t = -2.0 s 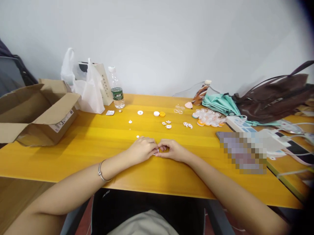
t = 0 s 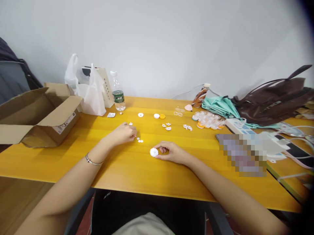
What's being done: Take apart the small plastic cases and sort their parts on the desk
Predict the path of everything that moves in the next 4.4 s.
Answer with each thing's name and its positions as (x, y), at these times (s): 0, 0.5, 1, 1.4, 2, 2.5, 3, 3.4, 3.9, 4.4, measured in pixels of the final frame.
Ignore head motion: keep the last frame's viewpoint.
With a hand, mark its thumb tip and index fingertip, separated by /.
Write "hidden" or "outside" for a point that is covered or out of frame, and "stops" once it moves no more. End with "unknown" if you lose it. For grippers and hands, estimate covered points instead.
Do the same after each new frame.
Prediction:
left hand: (133, 136)/(133, 138) (136, 140)/(138, 138) (149, 147)/(150, 146) (154, 151)/(151, 151) (155, 154)/(152, 153) (154, 152)/(152, 152) stops
right hand: (156, 157)/(153, 151) (156, 156)/(153, 151) (156, 157)/(153, 151) (156, 157)/(156, 153) stops

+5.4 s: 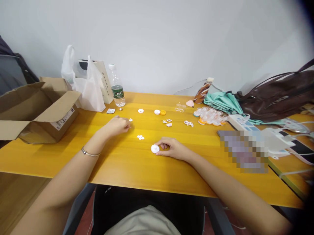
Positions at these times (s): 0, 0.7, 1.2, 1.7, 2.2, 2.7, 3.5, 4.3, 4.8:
large white round button: (155, 149) (158, 144) (165, 127) (146, 111) stops
small white round button: hidden (155, 149) (155, 149) (155, 149) (155, 149) (156, 150) (146, 130) (126, 120) (128, 120)
orange round button: (202, 122) (202, 122) (202, 122) (202, 122) (202, 122) (202, 122) (202, 121) (177, 126) (161, 142)
square white patterned button: hidden hidden hidden hidden hidden hidden hidden (181, 121) (162, 137)
left hand: (127, 127)/(127, 129) (152, 143)/(154, 139) (150, 140)/(152, 138) (151, 145)/(151, 144) (151, 145)/(152, 144) (156, 149)/(157, 150) (146, 130)/(145, 130) (125, 120)/(126, 120) (126, 120)/(126, 119)
right hand: (157, 154)/(154, 147) (158, 149)/(157, 143) (165, 129)/(166, 124) (147, 112)/(149, 112) (146, 110)/(149, 108) (164, 133)/(163, 133) (208, 118)/(210, 113) (181, 122)/(182, 116) (162, 139)/(160, 131)

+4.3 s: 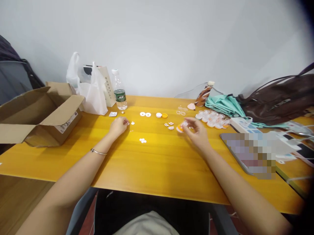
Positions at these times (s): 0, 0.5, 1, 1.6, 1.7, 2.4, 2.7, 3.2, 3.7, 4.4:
orange round button: (180, 129) (164, 145) (162, 147) (158, 149) (159, 149) (159, 151) (159, 154) stops
square white patterned button: (184, 125) (165, 140) (163, 142) (161, 145) (161, 145) (162, 147) (164, 149) (162, 150) stops
left hand: (128, 123)/(128, 123) (128, 123)/(129, 122) (143, 130)/(142, 128) (165, 156)/(158, 151) (165, 157)/(159, 152) (166, 159)/(157, 153) (164, 160)/(157, 156) (166, 161)/(157, 155) stops
right hand: (184, 125)/(184, 119) (165, 143)/(163, 134) (163, 145)/(161, 136) (161, 150)/(164, 141) (160, 150)/(165, 143) (157, 149)/(169, 153) (159, 150)/(168, 154) (162, 152)/(162, 142) (161, 152)/(163, 137) (161, 157)/(161, 141)

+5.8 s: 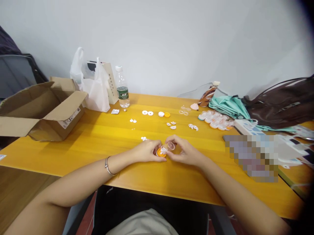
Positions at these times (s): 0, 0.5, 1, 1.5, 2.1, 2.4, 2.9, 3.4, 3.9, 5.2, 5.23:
clear rubber band: (171, 146) (192, 116) stops
square white patterned button: (163, 150) (164, 151) (164, 151) (164, 151) (173, 131) (165, 135) (165, 141) (162, 139) (162, 141) (161, 139) (161, 139)
left hand: (166, 162)/(159, 153) (166, 163)/(160, 152) (166, 163)/(160, 152) (166, 162)/(160, 153) (165, 160)/(162, 153) (165, 165)/(166, 151) (161, 141)/(163, 141) (160, 138)/(161, 137) (159, 141)/(161, 141) (159, 136)/(161, 137) (159, 136)/(161, 137)
right hand: (167, 151)/(167, 145) (192, 116)/(196, 112) (191, 115)/(196, 109) (171, 132)/(173, 134) (172, 133)/(170, 134) (166, 136)/(164, 132) (161, 146)/(166, 140) (164, 141)/(162, 139) (163, 142)/(164, 143) (166, 142)/(160, 138) (165, 143)/(160, 137)

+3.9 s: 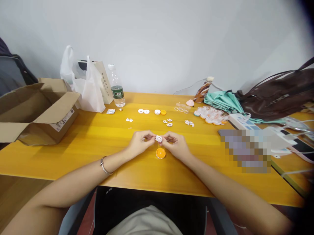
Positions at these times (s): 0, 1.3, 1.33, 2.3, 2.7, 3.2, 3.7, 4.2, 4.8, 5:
white patterned button: hidden hidden hidden (160, 135) (172, 124) (167, 128) stops
square white patterned button: (159, 138) (157, 136) (157, 136) (155, 132) (155, 130) (156, 130) (160, 137) stops
left hand: (156, 138)/(157, 138) (156, 134)/(157, 135) (155, 134)/(157, 135) (155, 132)/(155, 134) (153, 128)/(153, 129) (155, 133)/(154, 130) (159, 140)/(159, 134) (160, 139)/(158, 138) stops
right hand: (160, 139)/(160, 141) (162, 139)/(157, 135) (162, 140)/(156, 135) (161, 135)/(159, 132) (174, 123)/(175, 123) (172, 124)/(172, 124) (162, 139)/(160, 135) (161, 140)/(160, 140) (160, 138)/(163, 139) (160, 137)/(163, 138)

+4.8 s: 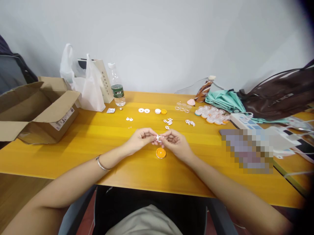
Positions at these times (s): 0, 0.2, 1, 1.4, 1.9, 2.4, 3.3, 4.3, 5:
white patterned button: (159, 139) (160, 138) (160, 137) (160, 136) (170, 124) stops
square white patterned button: (158, 138) (159, 136) (159, 137) (158, 136) (156, 135) (156, 134) (194, 118) (194, 124) (194, 124)
left hand: (159, 137)/(158, 138) (159, 137)/(157, 137) (158, 136)/(156, 136) (159, 136)/(155, 136) (157, 135)/(154, 134) (157, 133)/(154, 133) (158, 134)/(157, 136) (162, 157)/(162, 146) (159, 159)/(158, 151)
right hand: (160, 138)/(163, 138) (160, 137)/(164, 138) (162, 137)/(162, 138) (160, 135)/(162, 136) (170, 125)/(172, 125) (170, 123)/(171, 124) (195, 116)/(194, 114) (173, 140)/(174, 135) (161, 159)/(162, 150)

